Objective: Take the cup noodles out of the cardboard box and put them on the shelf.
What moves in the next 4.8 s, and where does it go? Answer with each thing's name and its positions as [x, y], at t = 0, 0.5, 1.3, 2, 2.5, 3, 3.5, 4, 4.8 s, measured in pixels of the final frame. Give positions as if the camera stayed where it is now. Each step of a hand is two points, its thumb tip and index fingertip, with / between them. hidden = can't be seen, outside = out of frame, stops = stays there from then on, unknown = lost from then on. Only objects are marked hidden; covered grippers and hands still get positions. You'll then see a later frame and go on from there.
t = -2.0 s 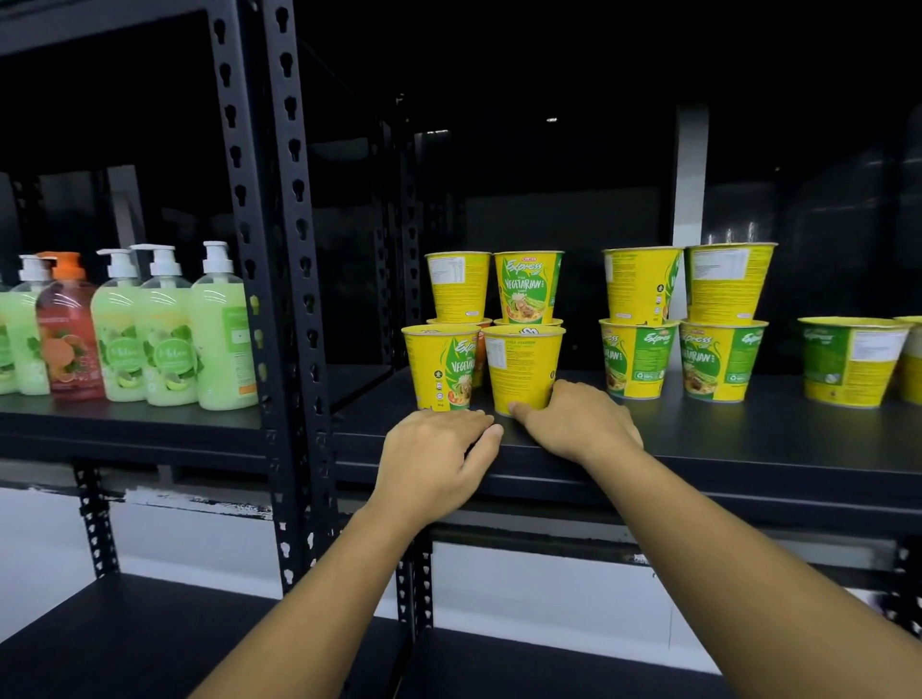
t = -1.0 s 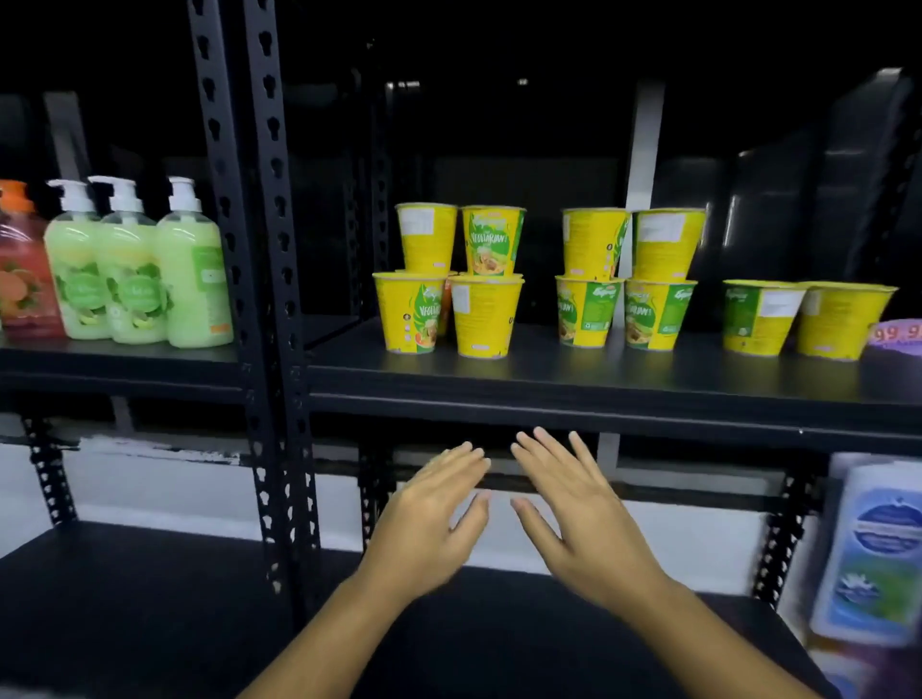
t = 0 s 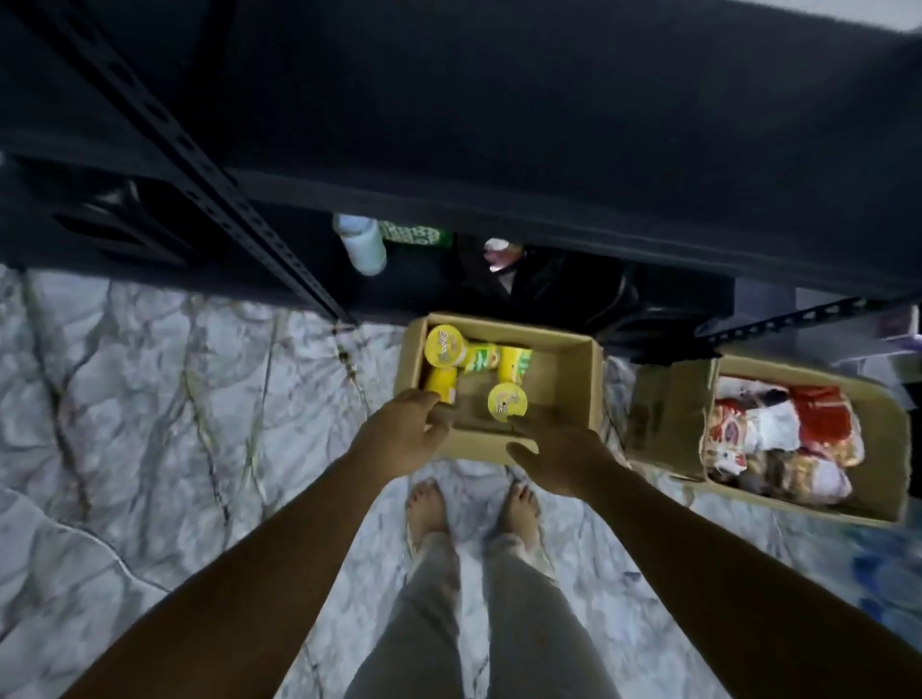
yellow noodle cup with green vegetarian label: [514, 365] [514, 365] [510, 359] [529, 383] [538, 401] [538, 405] [538, 407] [530, 402] [525, 401]
yellow noodle cup with orange Ayam label: [445, 346] [446, 347] [454, 356] [463, 365] [473, 359] stops
left hand: [447, 416]/[435, 388] [459, 368]/[435, 348] [462, 364]/[440, 343] [468, 374]/[454, 363] [481, 383]/[472, 368] [491, 402]/[485, 401] [507, 398]/[473, 383] [504, 401]/[467, 383] [436, 396]/[432, 376]
right hand: [507, 441]/[508, 410] [495, 392]/[495, 369] [503, 369]/[514, 350] [520, 403]/[533, 363] [526, 426]/[543, 381] [529, 427]/[545, 389] [528, 426]/[544, 390] [520, 424]/[534, 384] [516, 424]/[528, 381]

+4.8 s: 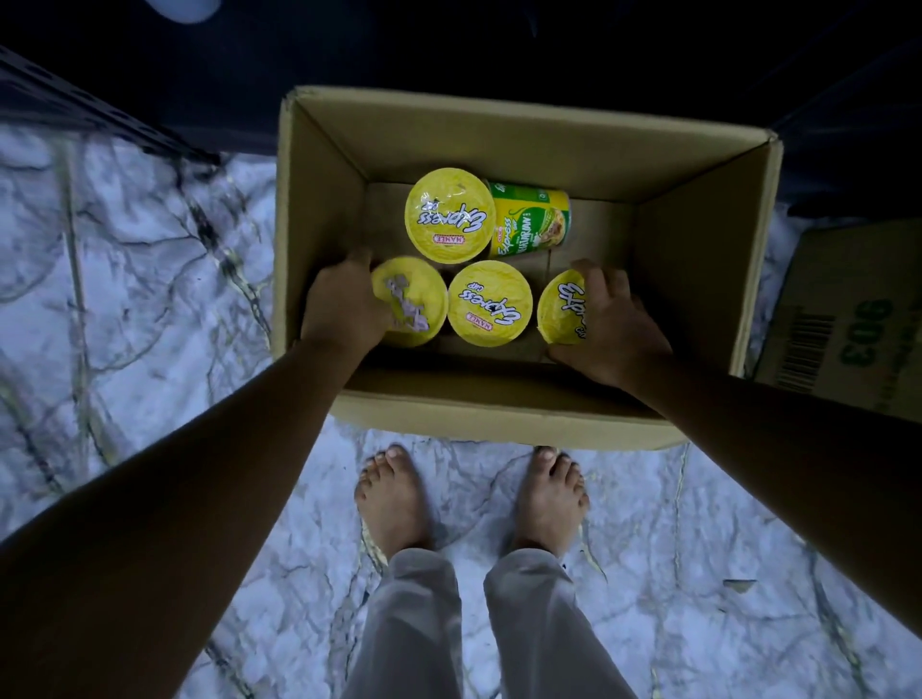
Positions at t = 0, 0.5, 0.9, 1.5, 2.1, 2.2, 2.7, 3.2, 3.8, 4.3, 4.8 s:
yellow noodle cup with orange Ayam label: [405, 301] [398, 281] [415, 295] hidden hidden hidden hidden hidden hidden hidden hidden
yellow noodle cup with green vegetarian label: [568, 308] [565, 310] [585, 321] hidden hidden hidden hidden hidden hidden hidden hidden
left hand: [375, 304]/[368, 262] [444, 305]/[370, 241] [356, 444]/[351, 434] unknown
right hand: [547, 357]/[575, 264] [545, 355]/[574, 264] [554, 371]/[611, 280] unknown

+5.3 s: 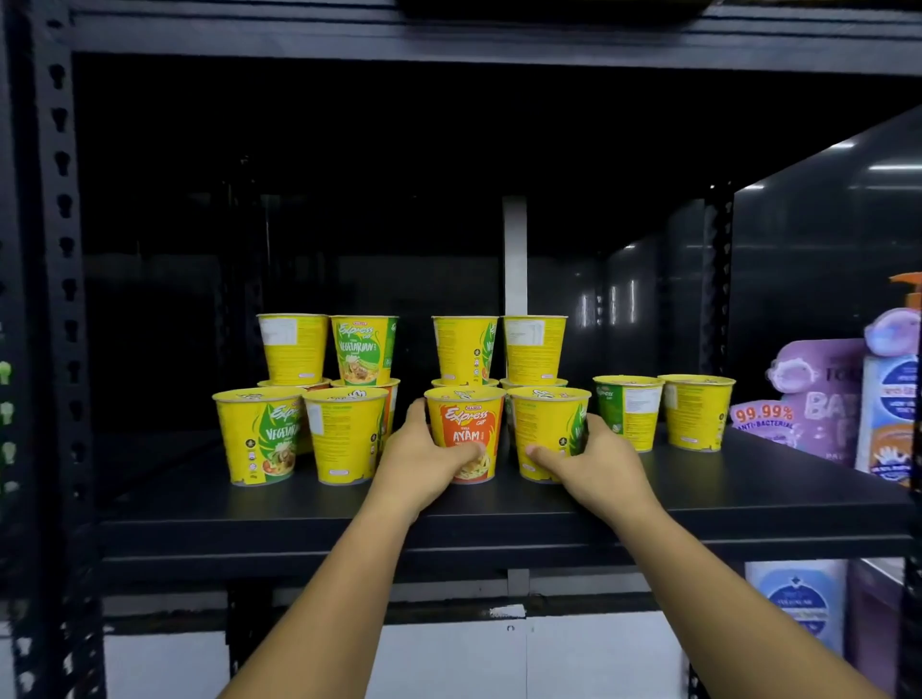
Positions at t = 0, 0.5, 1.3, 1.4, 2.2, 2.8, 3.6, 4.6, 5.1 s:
left hand: [482, 440]/[440, 397] [473, 440]/[454, 448] [488, 625]/[487, 571] outside/[495, 674] outside outside outside outside outside
right hand: [531, 447]/[566, 427] [537, 460]/[549, 466] [556, 616]/[539, 559] outside/[540, 652] outside outside outside outside outside

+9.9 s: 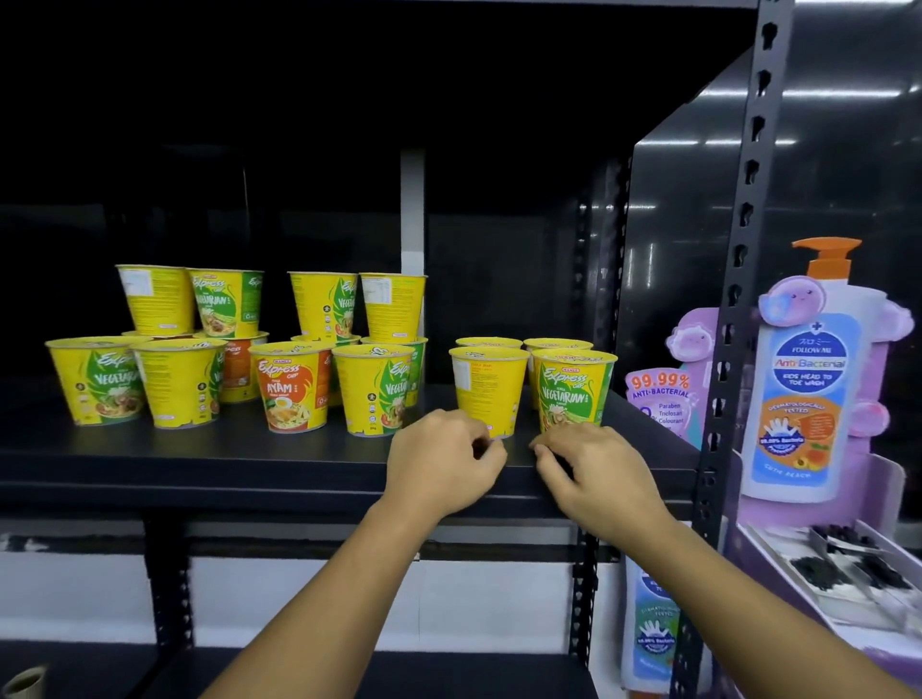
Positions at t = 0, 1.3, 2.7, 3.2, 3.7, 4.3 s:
left hand: [499, 434]/[485, 444] outside outside outside outside outside
right hand: [543, 449]/[536, 456] outside outside outside outside outside

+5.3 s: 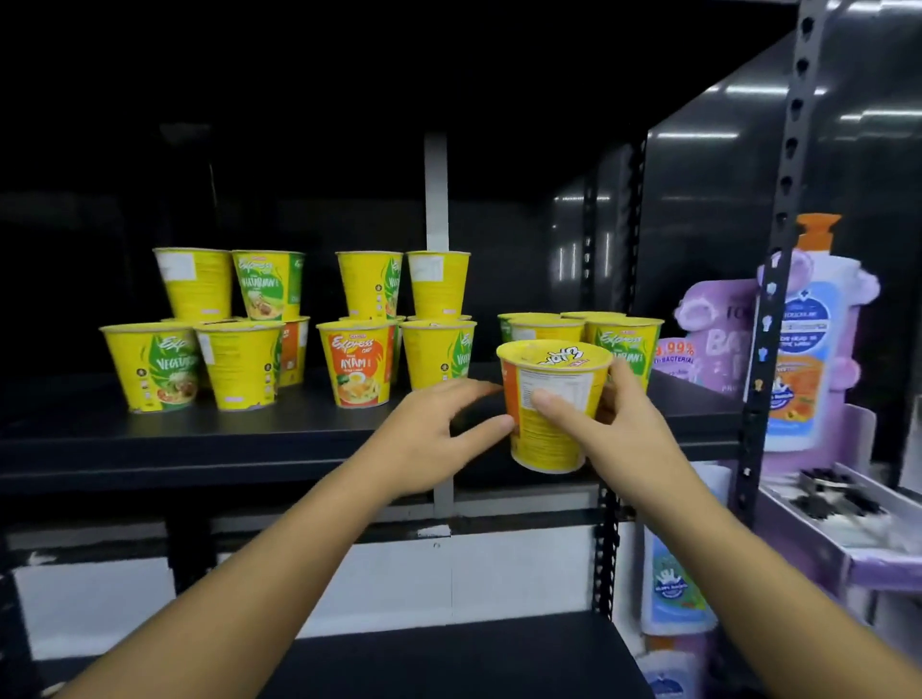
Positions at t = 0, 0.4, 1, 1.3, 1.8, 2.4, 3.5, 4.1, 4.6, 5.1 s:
yellow noodle cup with orange Ayam label: [552, 405] [601, 322] [539, 252] [531, 272] [532, 284] stops
left hand: [509, 418]/[508, 387] [535, 402]/[521, 401] [534, 403]/[519, 392] [534, 403]/[519, 391] [534, 402]/[518, 390] [532, 400]/[514, 402] [360, 378]/[317, 357] [361, 379]/[329, 368] [368, 387]/[364, 386] [508, 411]/[504, 414]
right hand: [543, 397]/[564, 357] [593, 307]/[609, 284] [529, 227]/[550, 226] [515, 253]/[554, 246] [511, 269]/[553, 263] [545, 285]/[542, 270] [423, 389]/[454, 355] [429, 382]/[450, 366] [432, 381]/[460, 392] [550, 413]/[548, 418]

